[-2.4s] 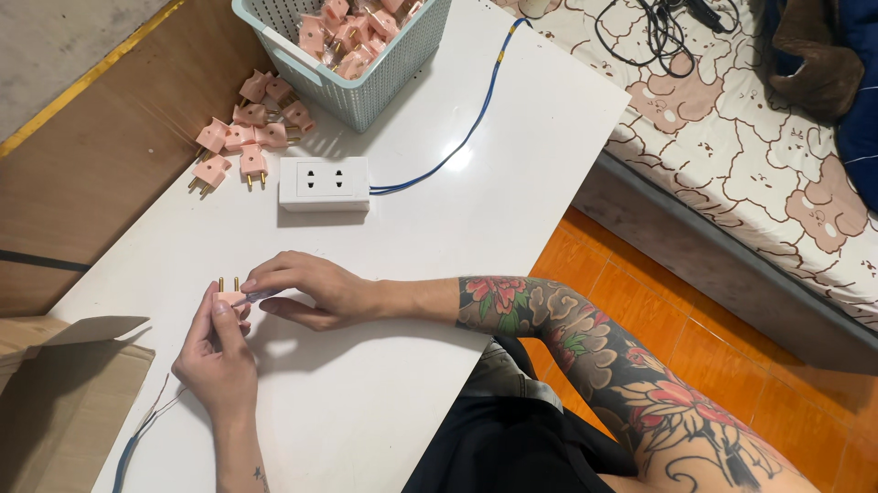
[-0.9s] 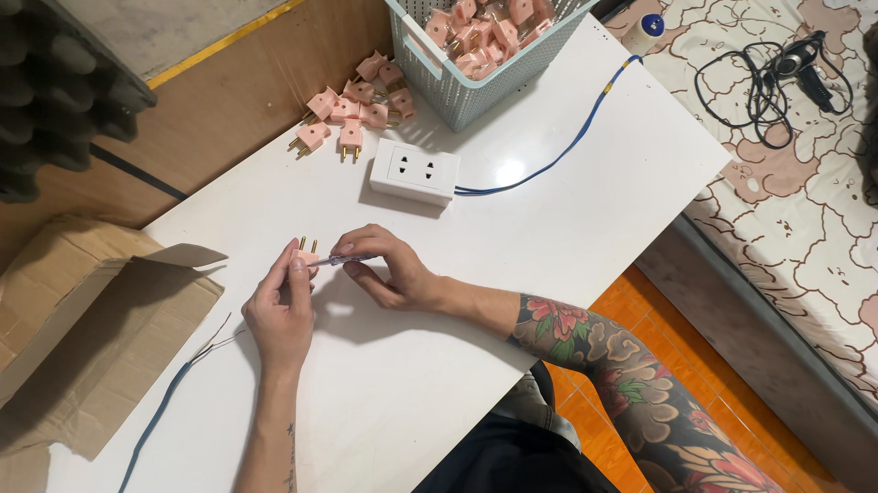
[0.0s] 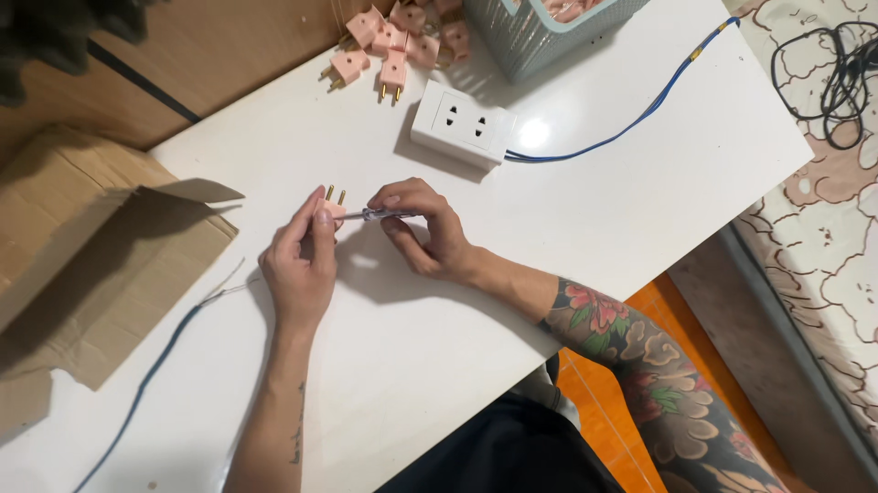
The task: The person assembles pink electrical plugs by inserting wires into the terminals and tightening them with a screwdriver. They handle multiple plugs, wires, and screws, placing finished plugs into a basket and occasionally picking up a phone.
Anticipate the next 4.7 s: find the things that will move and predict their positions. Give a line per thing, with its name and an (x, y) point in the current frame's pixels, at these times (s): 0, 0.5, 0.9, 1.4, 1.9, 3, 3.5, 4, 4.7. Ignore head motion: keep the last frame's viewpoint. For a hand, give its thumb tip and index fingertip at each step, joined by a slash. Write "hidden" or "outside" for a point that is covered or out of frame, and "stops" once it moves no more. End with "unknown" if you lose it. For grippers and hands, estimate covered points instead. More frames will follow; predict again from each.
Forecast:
pink plug with brass prongs: (331, 211) (331, 213) (333, 210) (327, 216) (359, 221) (362, 225) stops
clear-handled screwdriver: (370, 214) (375, 220) (380, 212) (391, 207) (395, 195) stops
left hand: (324, 215)/(321, 192) (320, 217)/(320, 193) (323, 213)/(326, 193) (320, 219)/(313, 191) (369, 229)/(342, 200) (362, 245)/(346, 221) (363, 246)/(344, 231) stops
right hand: (386, 226)/(386, 207) (375, 230)/(374, 203) (376, 224)/(380, 196) (396, 208)/(410, 184) (407, 209)/(400, 186) stops

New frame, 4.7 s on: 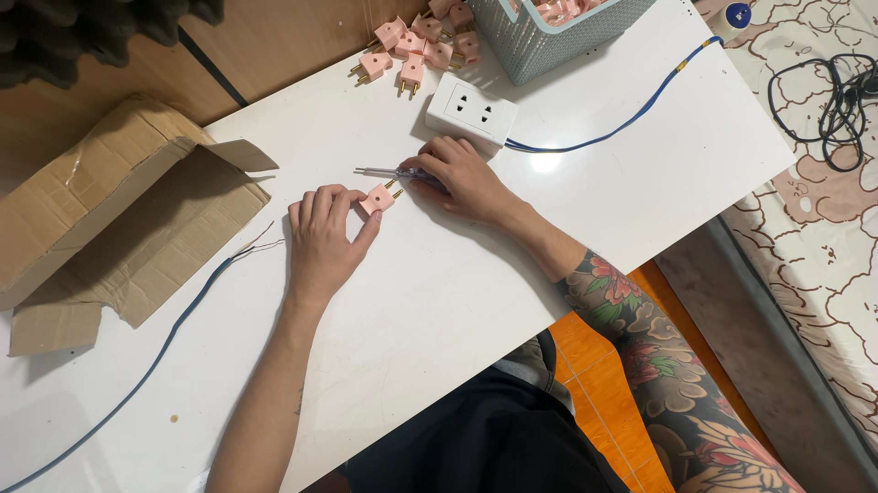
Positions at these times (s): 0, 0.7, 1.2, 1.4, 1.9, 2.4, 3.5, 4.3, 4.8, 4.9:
clear-handled screwdriver: (401, 173) (400, 173) (401, 175) (402, 175) (402, 175) (415, 153) (412, 180) (406, 188) stops
left hand: (379, 216)/(360, 204) (378, 215)/(360, 203) (381, 218)/(361, 204) (382, 219)/(362, 205) (390, 218)/(365, 183) (389, 211)/(377, 197) stops
right hand: (412, 184)/(407, 166) (411, 183)/(407, 166) (410, 187)/(408, 167) (412, 186)/(409, 165) (413, 185)/(415, 171) (422, 165)/(418, 153) (417, 179)/(419, 166) (407, 192)/(409, 178) stops

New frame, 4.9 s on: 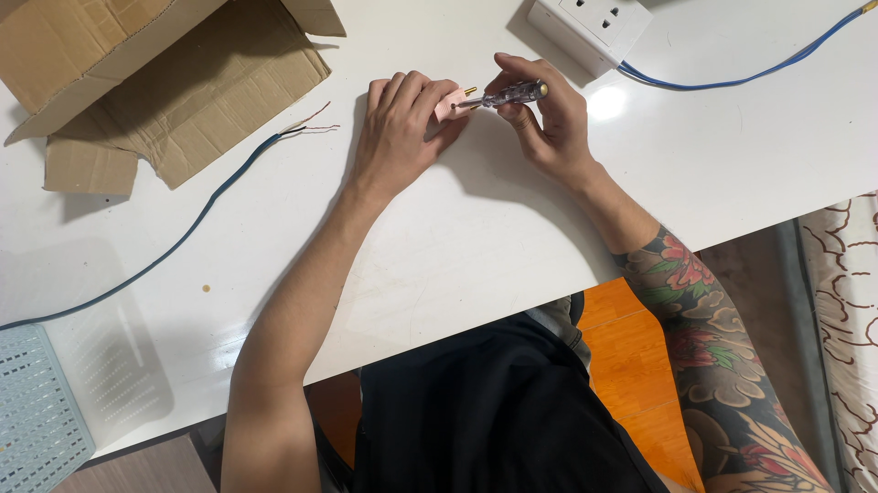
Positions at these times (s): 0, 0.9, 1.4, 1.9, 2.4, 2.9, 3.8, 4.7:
pink plug with brass prongs: (451, 105) (453, 107) (454, 108) (454, 107) (454, 108) (451, 103) (425, 86) (446, 113)
clear-handled screwdriver: (497, 99) (494, 100) (492, 104) (492, 102) (492, 101) (515, 84) (520, 54) (475, 56)
left hand: (465, 112)/(454, 96) (465, 112)/(456, 95) (468, 113)/(457, 97) (466, 112)/(457, 97) (467, 112)/(457, 97) (463, 112)/(451, 87) (434, 98)/(429, 68) (455, 128)/(452, 87)
right hand: (505, 100)/(503, 60) (503, 109)/(510, 76) (508, 111)/(508, 79) (516, 108)/(513, 72) (515, 105)/(512, 74) (540, 79)/(556, 35) (544, 50)/(554, 22) (453, 127)/(458, 87)

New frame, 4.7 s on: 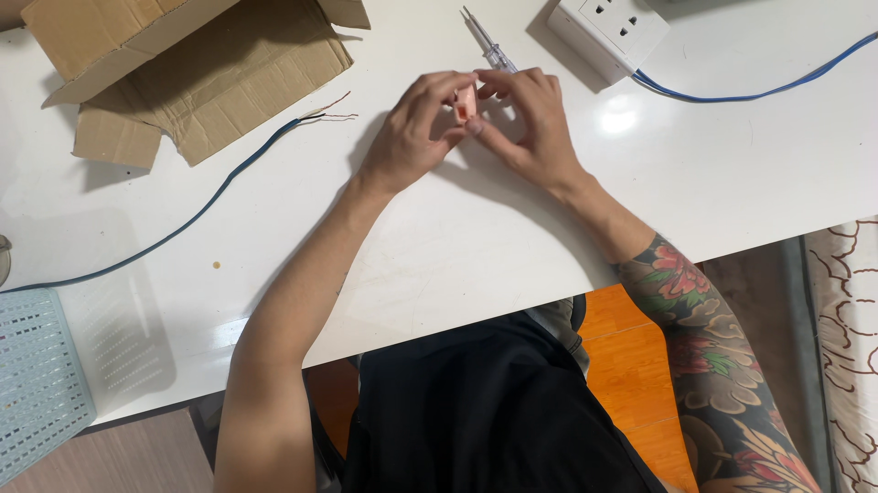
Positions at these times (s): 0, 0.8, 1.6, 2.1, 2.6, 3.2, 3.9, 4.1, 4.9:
pink plug with brass prongs: (464, 105) (461, 97) (421, 66) (413, 63) (414, 65) (467, 106) (461, 110) (463, 108) (464, 136)
clear-handled screwdriver: (492, 52) (492, 52) (492, 52) (492, 52) (492, 52) (492, 52) (492, 52) (514, 46) (584, 54)
pink plug cover: (471, 101) (496, 85) (465, 126) (480, 104) (464, 86) (480, 72) stops
left hand: (471, 121)/(471, 81) (466, 109)/(464, 79) (436, 81)/(416, 37) (431, 74)/(406, 32) (431, 76)/(406, 31) (471, 121)/(473, 79) (470, 120)/(477, 74) (473, 126)/(472, 73) (480, 149)/(485, 94)
right hand: (470, 120)/(477, 81) (495, 98)/(493, 64) (468, 137)/(472, 84) (481, 110)/(477, 99) (469, 95)/(464, 76) (478, 108)/(487, 93) (525, 75)/(542, 49) (524, 76)/(542, 70) (495, 122)/(492, 104)

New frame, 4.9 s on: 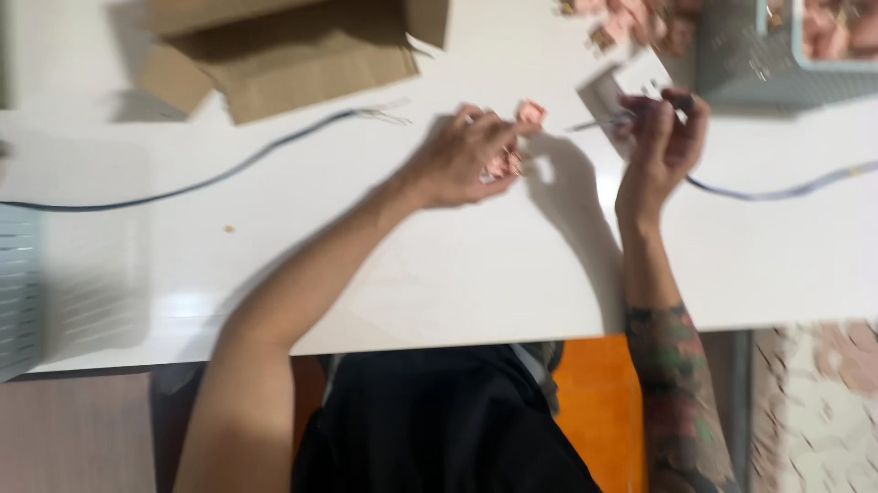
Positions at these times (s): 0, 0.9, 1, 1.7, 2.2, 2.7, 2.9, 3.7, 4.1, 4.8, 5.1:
clear-handled screwdriver: (620, 120) (559, 151) (565, 146) (550, 148) (554, 147) (557, 145) (558, 144) (552, 147) (544, 144) (545, 148) (544, 151)
left hand: (515, 179)/(534, 131) (512, 180)/(543, 125) (516, 177)/(546, 119) (505, 189)/(537, 131) (503, 191)/(498, 165) (525, 176)/(514, 149) (530, 175)/(512, 150) (524, 171)/(512, 155) (527, 174)/(504, 163) (529, 173)/(509, 161) (526, 172)/(511, 158)
right hand: (525, 160)/(524, 143) (564, 151)/(589, 130) (561, 152)/(593, 129) (546, 158)/(562, 128) (560, 152)/(557, 131) (552, 145)/(558, 138) (553, 144)/(557, 138) (553, 149)/(554, 139) (541, 146)/(558, 119) (563, 146)/(568, 122) (561, 145)/(569, 128)

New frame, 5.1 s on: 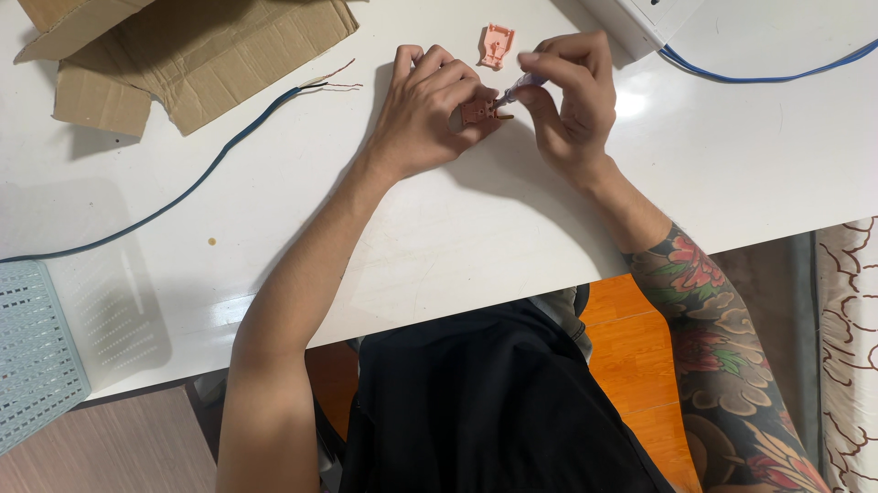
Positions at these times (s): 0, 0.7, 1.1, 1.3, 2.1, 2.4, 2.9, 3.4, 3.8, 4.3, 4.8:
pink plug with brass prongs: (479, 111) (471, 104) (471, 116) (473, 113) (460, 110) (457, 111) (464, 104) (469, 101) stops
clear-handled screwdriver: (519, 88) (520, 84) (539, 74) (546, 82) (523, 78) (517, 90) (516, 85) (530, 81) (546, 60) (556, 16) (539, 27)
small pink cord clamp: hidden hidden hidden hidden hidden hidden hidden hidden (464, 74) (425, 53) hidden
left hand: (502, 116)/(482, 105) (497, 115)/(489, 88) (487, 129)/(499, 77) (485, 133)/(493, 81) (471, 128)/(471, 80) (468, 124)/(473, 79) (470, 126)/(473, 69) (473, 124)/(478, 68) (474, 87)/(462, 38) (438, 64)/(428, 33) (484, 115)/(475, 69)
right hand: (526, 78)/(529, 56) (532, 81)/(540, 46) (531, 84)/(548, 31) (538, 93)/(547, 38) (518, 95)/(530, 44) (506, 106)/(523, 55) (507, 104)/(517, 47) (515, 102)/(530, 43) (539, 72)/(560, 34) (561, 33)/(569, 27) (564, 52)/(555, 17)

